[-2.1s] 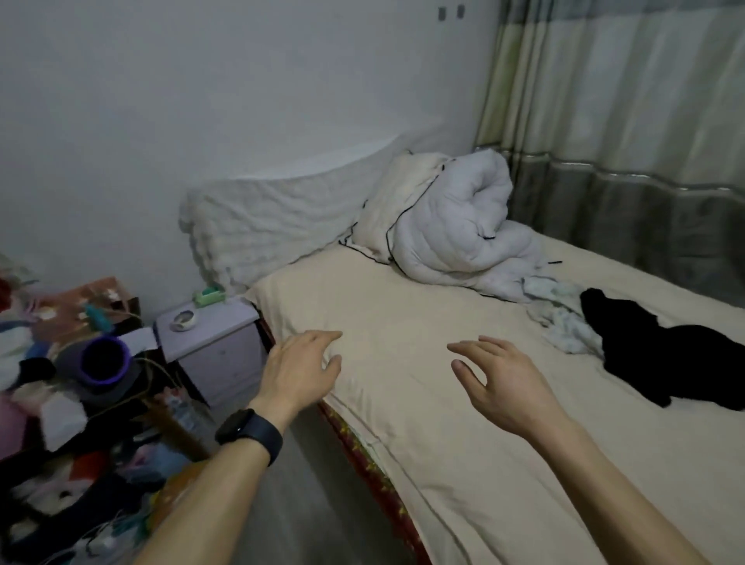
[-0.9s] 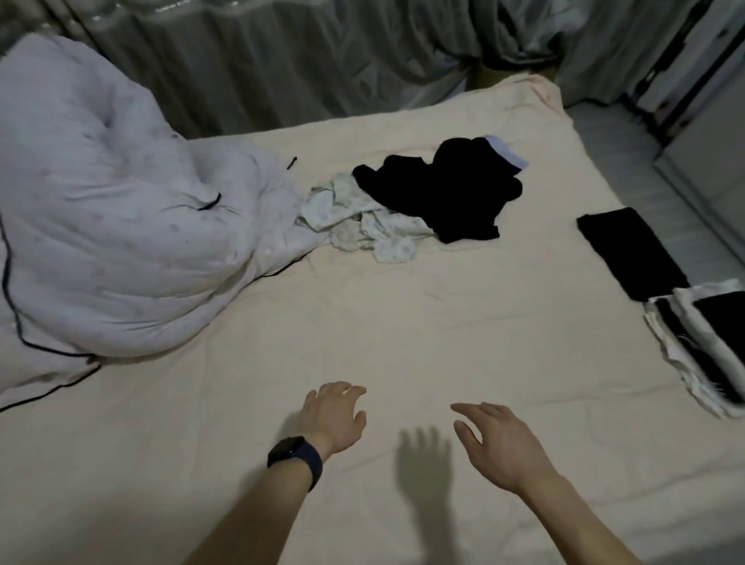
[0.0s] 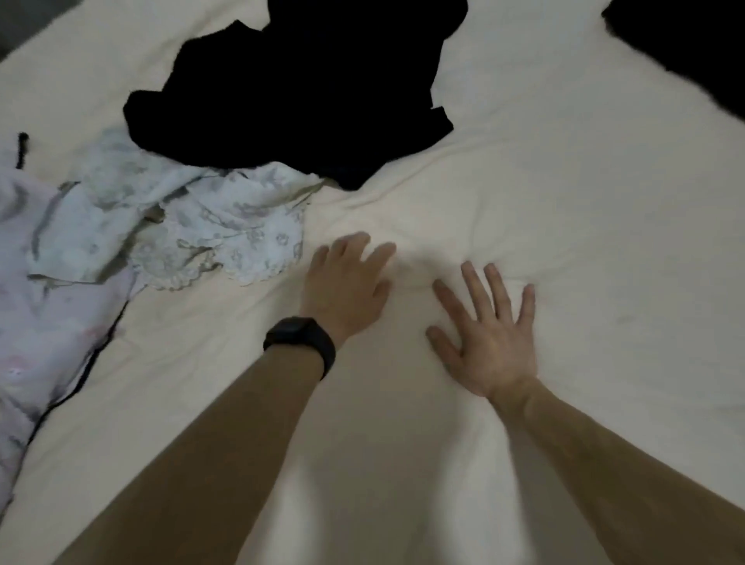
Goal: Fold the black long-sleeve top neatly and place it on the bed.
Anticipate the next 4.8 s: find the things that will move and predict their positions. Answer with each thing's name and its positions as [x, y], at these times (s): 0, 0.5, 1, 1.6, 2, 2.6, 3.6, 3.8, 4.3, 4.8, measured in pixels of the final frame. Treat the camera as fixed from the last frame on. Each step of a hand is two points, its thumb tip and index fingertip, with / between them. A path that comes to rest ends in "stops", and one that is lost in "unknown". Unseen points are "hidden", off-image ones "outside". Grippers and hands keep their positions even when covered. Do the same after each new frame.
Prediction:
black long-sleeve top: [256, 111] [279, 117] [251, 180] outside hidden hidden hidden hidden hidden hidden
left hand: [384, 278]/[387, 242] [384, 167]/[376, 168] [194, 367]/[219, 346] unknown
right hand: [435, 328]/[443, 283] [436, 326]/[447, 279] [436, 359]/[442, 360] unknown

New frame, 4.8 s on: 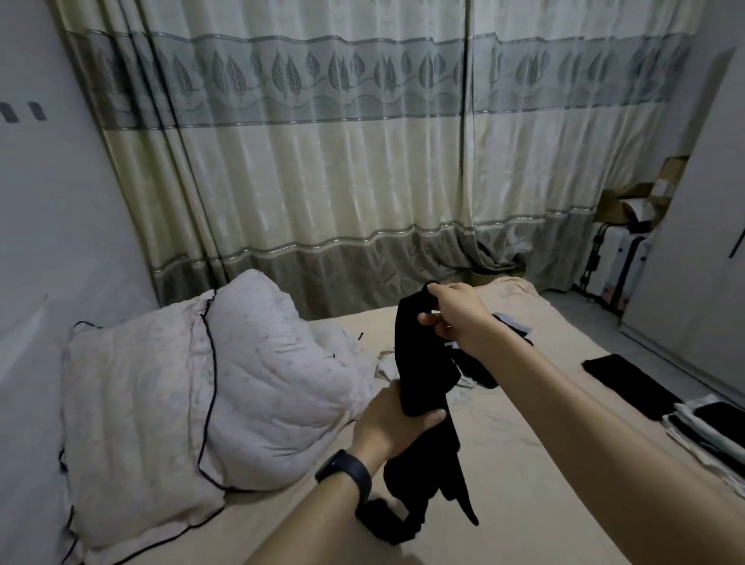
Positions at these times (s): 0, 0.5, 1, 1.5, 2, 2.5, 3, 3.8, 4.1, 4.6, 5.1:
black long-sleeve top: [428, 396] [432, 402] [365, 394] [361, 410] [372, 438] [360, 426] [334, 426] [343, 472] [446, 527] outside outside
left hand: [442, 410]/[417, 397] [367, 316]/[373, 314] [378, 283]/[393, 281] [283, 312]/[307, 311] [300, 368]/[296, 373] [293, 309]/[283, 323] [259, 333]/[263, 355] [162, 384]/[169, 410] [272, 476]/[267, 489] outside [366, 500]/[373, 489]
right hand: [431, 286]/[430, 298] [520, 318]/[513, 317] [398, 322]/[405, 325] [424, 329]/[422, 320] [481, 366]/[494, 382] [448, 344]/[447, 326] [439, 320]/[443, 332] [478, 362]/[472, 361] [482, 401]/[468, 403] [535, 434]/[528, 456] [609, 410]/[594, 415]

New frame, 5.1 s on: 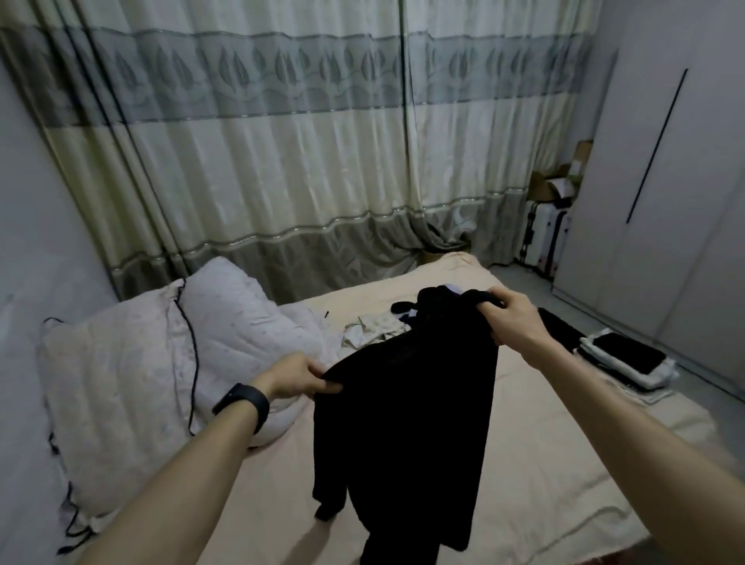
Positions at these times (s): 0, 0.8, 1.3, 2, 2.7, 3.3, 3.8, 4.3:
black long-sleeve top: [413, 425] [319, 353] [355, 351] [365, 381] [402, 464] [367, 486] [353, 485] [360, 496]
left hand: [334, 388]/[339, 384] [266, 297]/[255, 280] [266, 281]/[263, 292] [280, 372]/[259, 376] [275, 446]/[283, 452] [249, 459]/[240, 479] [298, 454]/[284, 441] outside
right hand: [481, 302]/[471, 306] [438, 253]/[438, 250] [444, 248]/[450, 248] [457, 283]/[455, 291] [480, 340]/[482, 341] [421, 369]/[428, 369] [367, 423]/[376, 402] outside/[446, 531]

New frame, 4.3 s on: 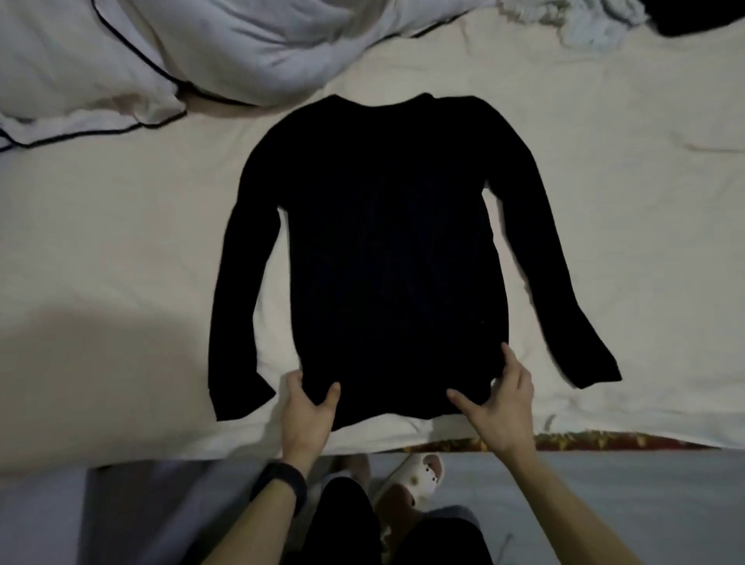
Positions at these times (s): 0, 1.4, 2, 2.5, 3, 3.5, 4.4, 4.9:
black long-sleeve top: [393, 256] [402, 300] [398, 296] [391, 285] [393, 274] [480, 202] [570, 172] [600, 165]
left hand: [337, 381]/[316, 374] [306, 451]/[311, 445] [300, 477]/[285, 459] [366, 311]/[360, 274] [446, 246]/[439, 210] [514, 175]/[485, 150] [596, 155]/[581, 157] [615, 148]/[595, 151]
right hand: [452, 393]/[501, 352] [524, 453]/[533, 475] [500, 482]/[516, 480] [421, 311]/[434, 279] [577, 307]/[583, 300] outside outside outside

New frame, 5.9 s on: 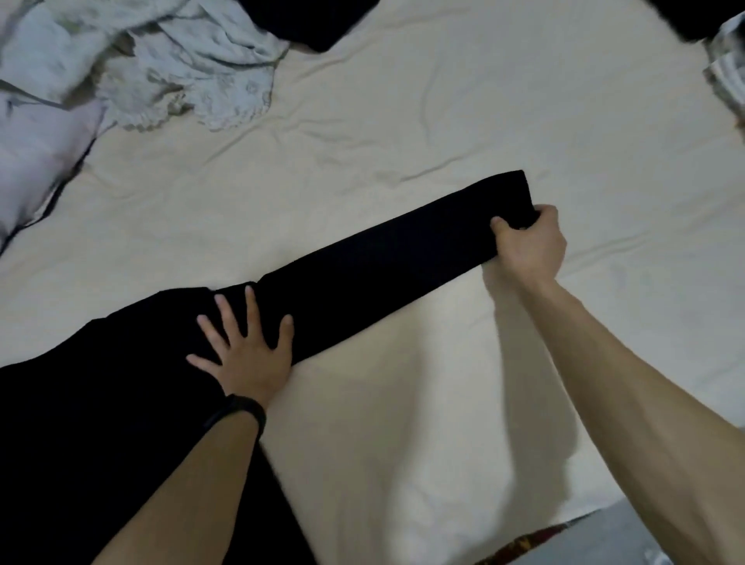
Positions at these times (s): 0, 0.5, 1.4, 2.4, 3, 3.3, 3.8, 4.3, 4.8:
black long-sleeve top: [134, 466] outside outside [155, 511] [161, 508] [161, 508] [161, 508] outside outside
left hand: [288, 317]/[249, 291] outside/[51, 509] [60, 557]/[40, 526] [189, 299]/[187, 296] [164, 532]/[149, 489] outside outside outside outside
right hand: [498, 217]/[520, 215] [114, 558]/[83, 512] [187, 462]/[209, 449] [222, 391]/[236, 396] [128, 461]/[151, 414] [151, 440]/[165, 385] outside outside outside

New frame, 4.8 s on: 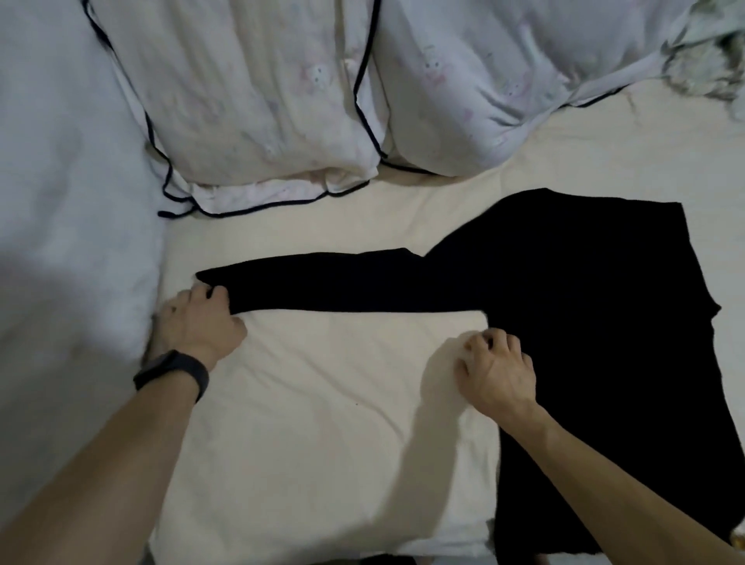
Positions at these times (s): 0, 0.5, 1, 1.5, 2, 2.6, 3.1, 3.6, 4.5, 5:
black long-sleeve top: [605, 367] [574, 348] [577, 349] [561, 351] [584, 364] [663, 391] [626, 374] [640, 375] [592, 342] [585, 357]
left hand: [231, 319]/[219, 305] [231, 299]/[220, 311] [198, 334]/[201, 335] [157, 319]/[151, 318] [217, 314]/[213, 325] outside [560, 391]/[540, 353] [519, 347]/[489, 321] [468, 311]/[468, 304] [488, 298]/[479, 276]
right hand: [462, 360]/[475, 341] [389, 265]/[391, 260] [394, 266]/[398, 251] [405, 238]/[409, 231] [362, 305]/[379, 286] outside [743, 483]/outside [673, 407]/[673, 390] [493, 221]/[497, 227] [564, 259]/[563, 247]

